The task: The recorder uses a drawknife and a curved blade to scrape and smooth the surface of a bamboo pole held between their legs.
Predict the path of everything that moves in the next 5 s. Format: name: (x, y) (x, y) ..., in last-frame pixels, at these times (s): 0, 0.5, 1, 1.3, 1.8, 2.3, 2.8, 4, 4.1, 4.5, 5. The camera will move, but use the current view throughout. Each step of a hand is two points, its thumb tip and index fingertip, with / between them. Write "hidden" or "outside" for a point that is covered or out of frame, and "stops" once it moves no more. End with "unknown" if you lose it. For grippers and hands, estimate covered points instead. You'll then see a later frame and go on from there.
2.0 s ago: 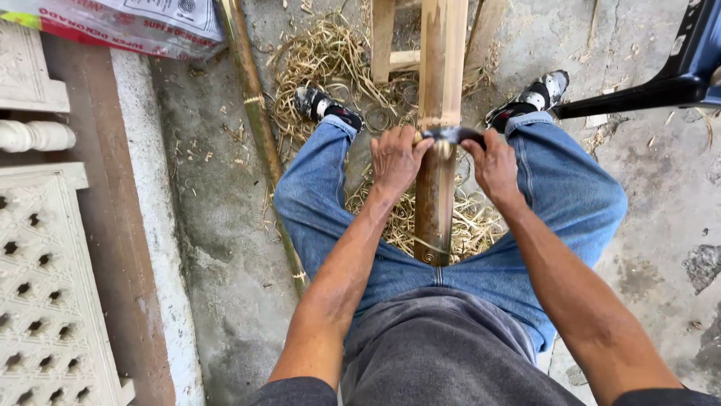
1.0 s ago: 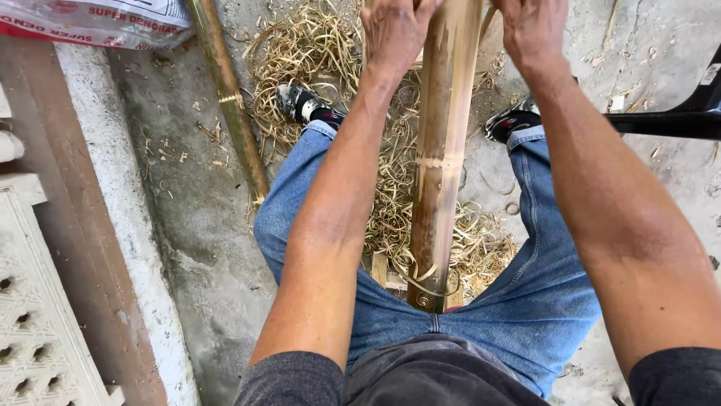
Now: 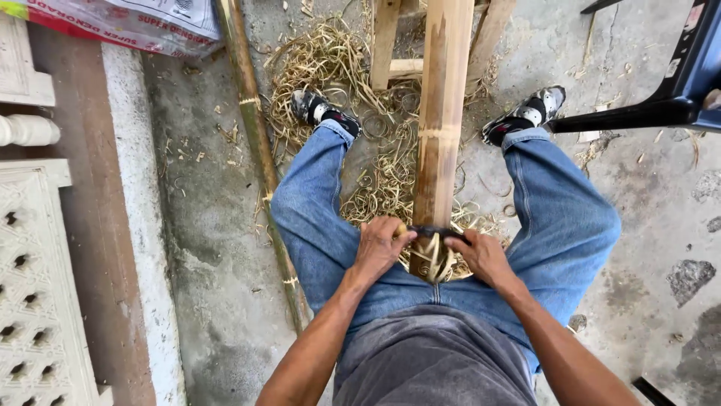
curved blade with wooden handle: (431, 231) (449, 9) (452, 83) (448, 140) (430, 193) (437, 155) (444, 114) (435, 41) (434, 34) (439, 125) (418, 226)
left hand: (416, 229)/(401, 228) (429, 22)/(414, 29) (430, 92)/(415, 96) (428, 148)/(413, 147) (409, 198)/(398, 195) (424, 18)/(411, 19) (424, 121)/(409, 119) (415, 26)/(406, 33) unknown
right hand: (451, 230)/(466, 237) (469, 17)/(474, 20) (467, 88)/(487, 96) (463, 149)/(485, 157) (448, 202)/(468, 210) (465, 8)/(470, 10) (461, 121)/(483, 127) (462, 26)/(471, 23) (460, 32)/(468, 28) (453, 129)/(476, 136) (439, 236)/(461, 243)

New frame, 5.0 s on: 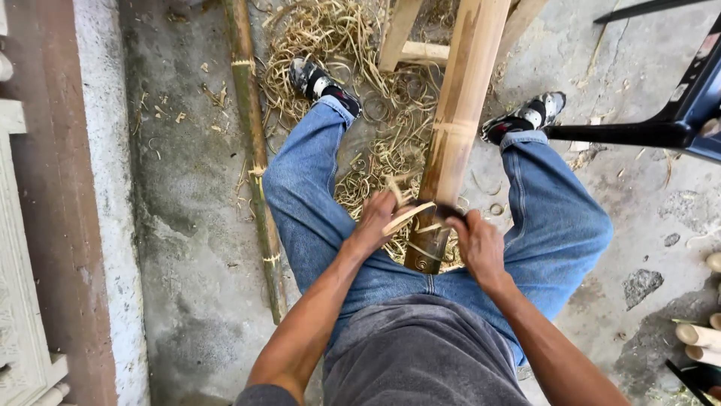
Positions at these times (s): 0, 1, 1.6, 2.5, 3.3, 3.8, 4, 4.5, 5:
curved blade with wooden handle: (430, 208) (440, 230) (468, 149) (377, 177) (398, 200) (365, 130) (374, 75) (493, 79) outside
left hand: (416, 209)/(407, 206) (421, 222)/(406, 217) (439, 156)/(425, 153) (395, 188)/(379, 189) (411, 193)/(405, 204) (377, 156)/(368, 155) (360, 131)/(357, 140) (461, 84)/(443, 98) outside
right hand: (452, 220)/(472, 230) (463, 228)/(477, 232) (484, 158)/(491, 160) (425, 180)/(469, 177) (428, 181)/(439, 165) (427, 170)/(460, 164) (428, 171)/(465, 161) (540, 96)/(557, 89) outside

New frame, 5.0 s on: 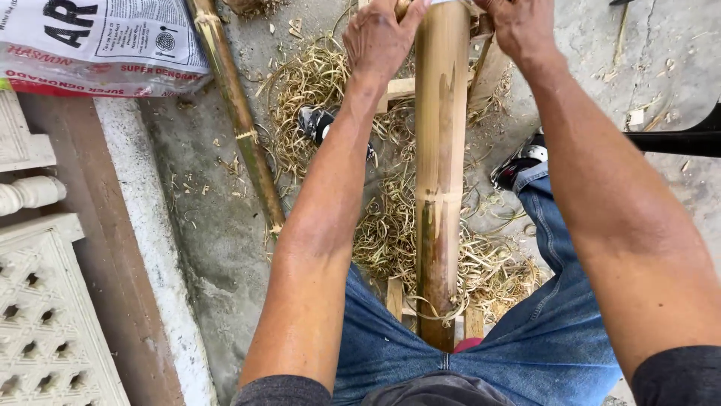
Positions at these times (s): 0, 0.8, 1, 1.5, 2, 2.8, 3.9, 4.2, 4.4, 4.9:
curved blade with wooden handle: (446, 1) (464, 168) (464, 190) (455, 258) (459, 232) (467, 182) (459, 80) (440, 35) (459, 68) (466, 191)
left hand: (426, 7)/(402, 19) (439, 183)/(413, 187) (440, 211)/(415, 214) (439, 281)/(412, 284) (436, 36)/(412, 54) (446, 198)/(421, 202) (433, 100)/(408, 111) (430, 42)/(406, 46) (430, 85)/(407, 95) (447, 208)/(422, 212)
right hand: outside/(487, 1) (478, 173)/(501, 175) (478, 196)/(504, 199) (473, 265)/(482, 263) unknown

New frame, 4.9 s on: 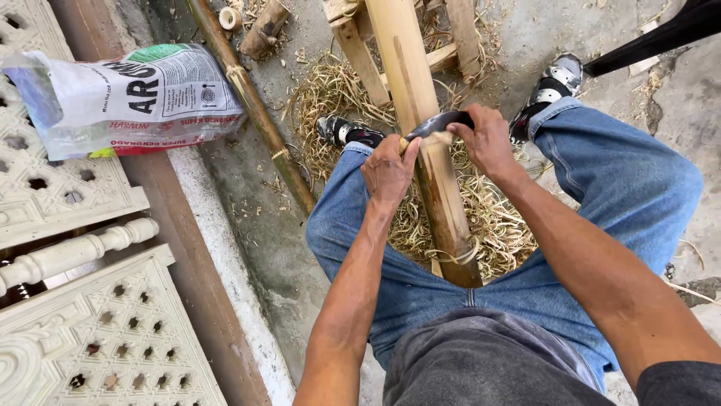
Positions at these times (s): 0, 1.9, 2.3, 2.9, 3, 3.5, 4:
curved blade with wooden handle: (435, 123) (392, 60) (404, 91) (421, 139) (430, 165) (413, 164) hidden
left hand: (418, 139)/(401, 150) (376, 75)/(368, 88) (370, 32)/(364, 39) (403, 153)/(389, 160) (408, 179)/(396, 187) (392, 173)/(383, 180) (358, 43)/(360, 41)
right hand: (448, 124)/(464, 117) (414, 56)/(419, 53) (419, 10)/(418, 5) (437, 141)/(460, 138) (443, 166)/(463, 168) (430, 163)/(447, 162) unknown

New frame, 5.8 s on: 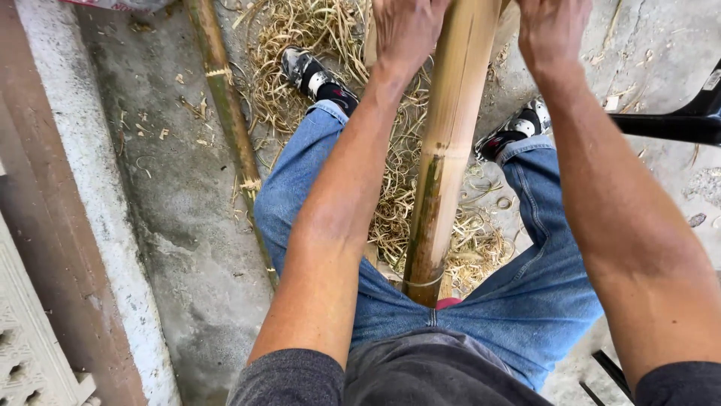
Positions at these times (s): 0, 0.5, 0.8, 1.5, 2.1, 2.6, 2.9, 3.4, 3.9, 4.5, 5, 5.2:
curved blade with wooden handle: hidden (465, 135) (432, 243) (441, 216) (450, 186) (445, 161) outside (476, 102) (436, 277) (461, 150) (444, 209) (468, 134)
left hand: (445, 0)/outside (440, 139)/(418, 143) (411, 244)/(395, 242) outside (423, 194)/(405, 192) (421, 167)/(403, 166) outside (446, 110)/(423, 113) (422, 275)/(403, 269) (430, 161)/(412, 161) (420, 219)/(402, 218) (436, 148)/(415, 150)

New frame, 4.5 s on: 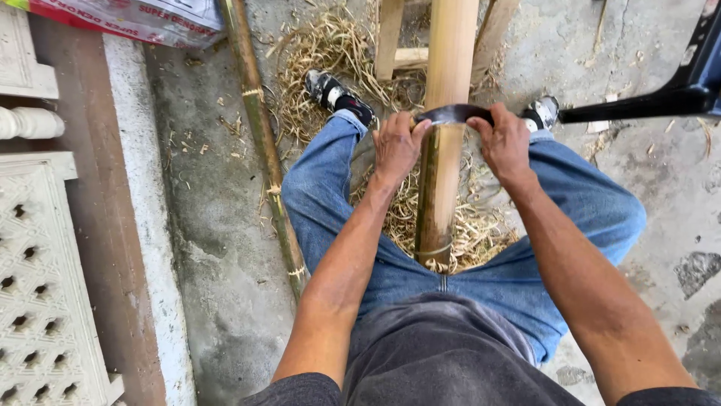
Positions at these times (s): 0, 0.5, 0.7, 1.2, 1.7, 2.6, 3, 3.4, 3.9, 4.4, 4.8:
curved blade with wooden handle: (453, 113) (444, 170) (458, 100) (444, 232) (346, 114) (453, 113) (463, 67) (460, 121) (446, 198) (464, 98) (451, 194)
left hand: (428, 125)/(414, 130) (424, 177)/(409, 181) (432, 114)/(415, 120) (427, 231)/(411, 230) (341, 171)/(356, 181) (416, 121)/(402, 135) (442, 70)/(424, 76) (437, 130)/(419, 133) (431, 201)/(414, 203) (440, 108)/(423, 112) (433, 197)/(416, 200)
right hand: (468, 118)/(486, 123) (467, 180)/(477, 184) (473, 111)/(483, 112) (469, 232)/(480, 235) (418, 191)/(456, 183) (496, 117)/(518, 98) (476, 77)/(493, 76) (470, 134)/(493, 137) (465, 211)/(475, 215) (476, 107)/(492, 107) (468, 201)/(480, 204)

